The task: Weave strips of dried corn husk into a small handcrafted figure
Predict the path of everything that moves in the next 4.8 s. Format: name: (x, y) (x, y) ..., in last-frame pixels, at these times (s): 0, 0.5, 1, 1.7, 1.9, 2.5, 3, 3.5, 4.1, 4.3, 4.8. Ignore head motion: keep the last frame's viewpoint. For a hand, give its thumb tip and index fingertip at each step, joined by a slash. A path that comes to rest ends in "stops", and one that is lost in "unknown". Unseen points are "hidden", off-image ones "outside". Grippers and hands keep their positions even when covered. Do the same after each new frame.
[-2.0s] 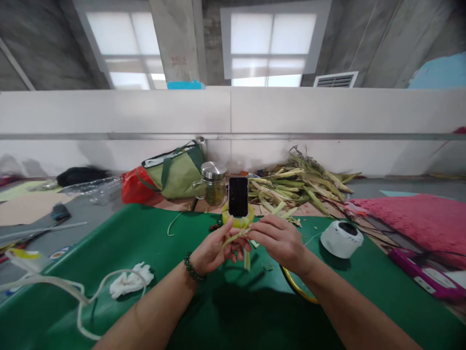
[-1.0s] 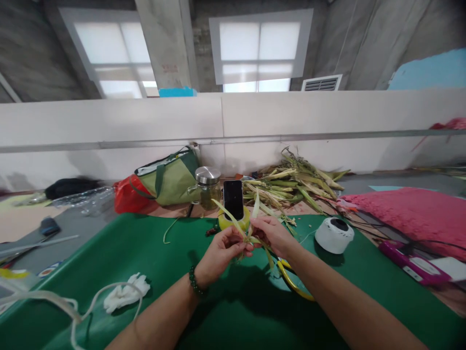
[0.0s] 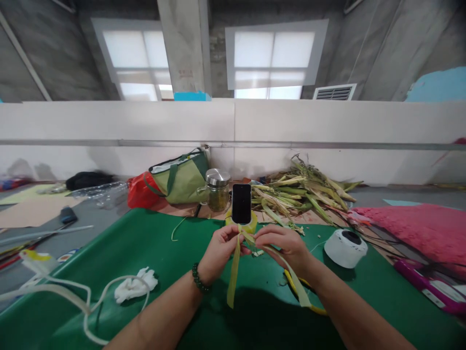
woven corn husk strips: (241, 233) (253, 241) (254, 241) (242, 236) (243, 237) (253, 245) (257, 261) (251, 249) (255, 255) (252, 251) (256, 253)
left hand: (251, 235)/(247, 236) (258, 250)/(253, 251) (261, 247)/(256, 250) (245, 230)/(246, 233) (250, 235)/(248, 236) (263, 253)/(264, 255) (273, 271)/(271, 276) (261, 246)/(257, 255) (264, 256)/(263, 264) (260, 248)/(259, 257) (274, 263)/(263, 277)
right hand: (259, 247)/(253, 248) (257, 234)/(261, 245) (251, 236)/(257, 241) (246, 255)/(236, 254) (249, 256)/(238, 261) (253, 237)/(255, 248) (242, 245)/(246, 249) (258, 253)/(261, 255) (258, 231)/(259, 230) (262, 222)/(265, 229) (251, 237)/(260, 250)

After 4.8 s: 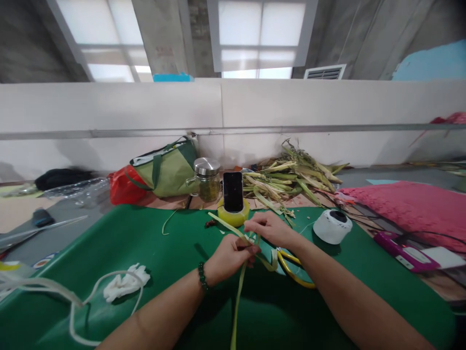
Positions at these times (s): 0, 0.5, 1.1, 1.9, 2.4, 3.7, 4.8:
woven corn husk strips: (248, 240) (240, 235) (226, 225) (234, 232) (236, 231) (234, 223) (240, 229)
left hand: (265, 248)/(256, 261) (254, 229)/(247, 246) (234, 213)/(238, 224) (230, 224)/(236, 231) (235, 230)/(239, 238) (238, 216)/(242, 228) (247, 227)/(248, 235)
right hand: (242, 225)/(252, 237) (242, 241)/(235, 242) (249, 236)/(238, 234) (229, 241)/(237, 248) (237, 234)/(241, 235) (239, 228)/(246, 232) (240, 232)/(242, 235)

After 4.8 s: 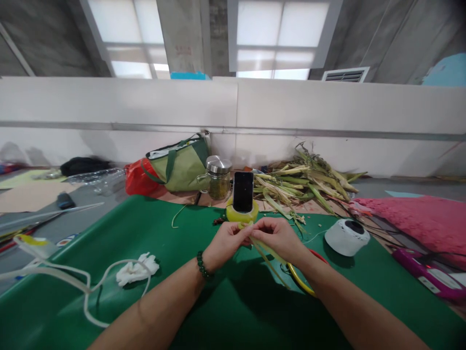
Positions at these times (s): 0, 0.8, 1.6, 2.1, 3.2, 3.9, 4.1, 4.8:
left hand: (259, 228)/(257, 236) (260, 227)/(253, 236) (261, 231)/(258, 239) (261, 233)/(256, 244) (258, 226)/(255, 238) (259, 243)/(260, 243) (265, 244)/(262, 246) (259, 230)/(260, 232)
right hand: (250, 232)/(251, 236) (247, 236)/(253, 228) (253, 236)/(251, 221) (254, 232)/(253, 222) (252, 237)/(247, 243) (252, 230)/(250, 234) (250, 230)/(250, 235) (269, 208)/(269, 226)

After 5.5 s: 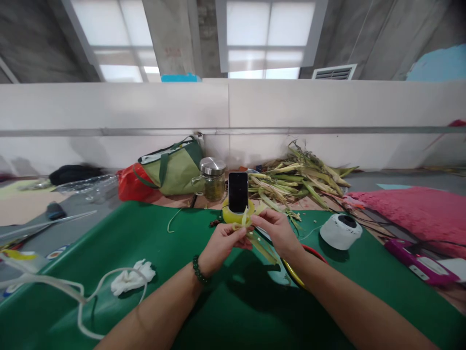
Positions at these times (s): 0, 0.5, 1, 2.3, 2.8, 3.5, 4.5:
woven corn husk strips: (246, 227) (242, 231) (238, 231) (243, 232) (247, 233) (251, 241) (249, 243)
left hand: (252, 228)/(255, 232) (250, 225)/(251, 231) (248, 226)/(252, 226) (253, 229)/(257, 230) (255, 236)/(261, 234) (259, 245)/(258, 247) (260, 249)/(255, 255)
right hand: (250, 218)/(253, 223) (245, 237)/(240, 236) (243, 239)/(236, 238) (251, 235)/(255, 240) (260, 240)/(257, 234) (274, 245)/(258, 234) (253, 243)/(252, 250)

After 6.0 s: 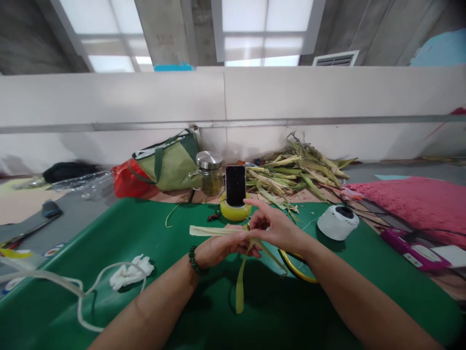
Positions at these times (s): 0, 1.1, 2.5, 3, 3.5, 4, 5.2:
woven corn husk strips: (248, 235) (247, 224) (243, 220) (238, 221) (237, 221) (240, 224) (243, 229)
left hand: (249, 234)/(259, 243) (251, 225)/(255, 227) (248, 218)/(247, 227) (246, 216)/(251, 219) (246, 219)/(248, 218) (249, 223)/(252, 222) (244, 236)/(256, 227)
right hand: (248, 234)/(241, 202) (248, 219)/(243, 210) (251, 223)/(252, 229) (242, 232)/(236, 234) (239, 240)/(235, 239) (251, 228)/(253, 219) (246, 231)/(255, 239)

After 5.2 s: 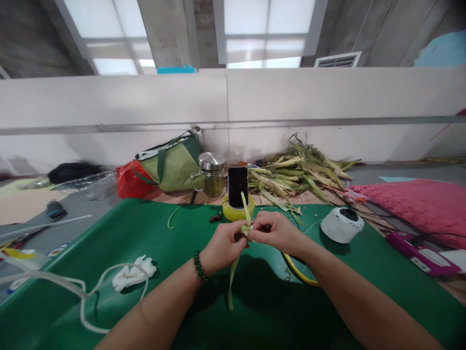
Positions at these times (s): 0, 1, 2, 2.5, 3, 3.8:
woven corn husk strips: (245, 230) (245, 233) (246, 240) (243, 229) stops
left hand: (247, 238)/(259, 229) (243, 239)/(244, 203) (242, 244)/(245, 204) (247, 238)/(242, 201) (238, 231)/(239, 197) (241, 237)/(243, 200)
right hand: (249, 233)/(258, 241) (249, 228)/(246, 231) (247, 234)/(253, 236) (248, 237)/(244, 232) (248, 232)/(248, 221) (249, 227)/(247, 230)

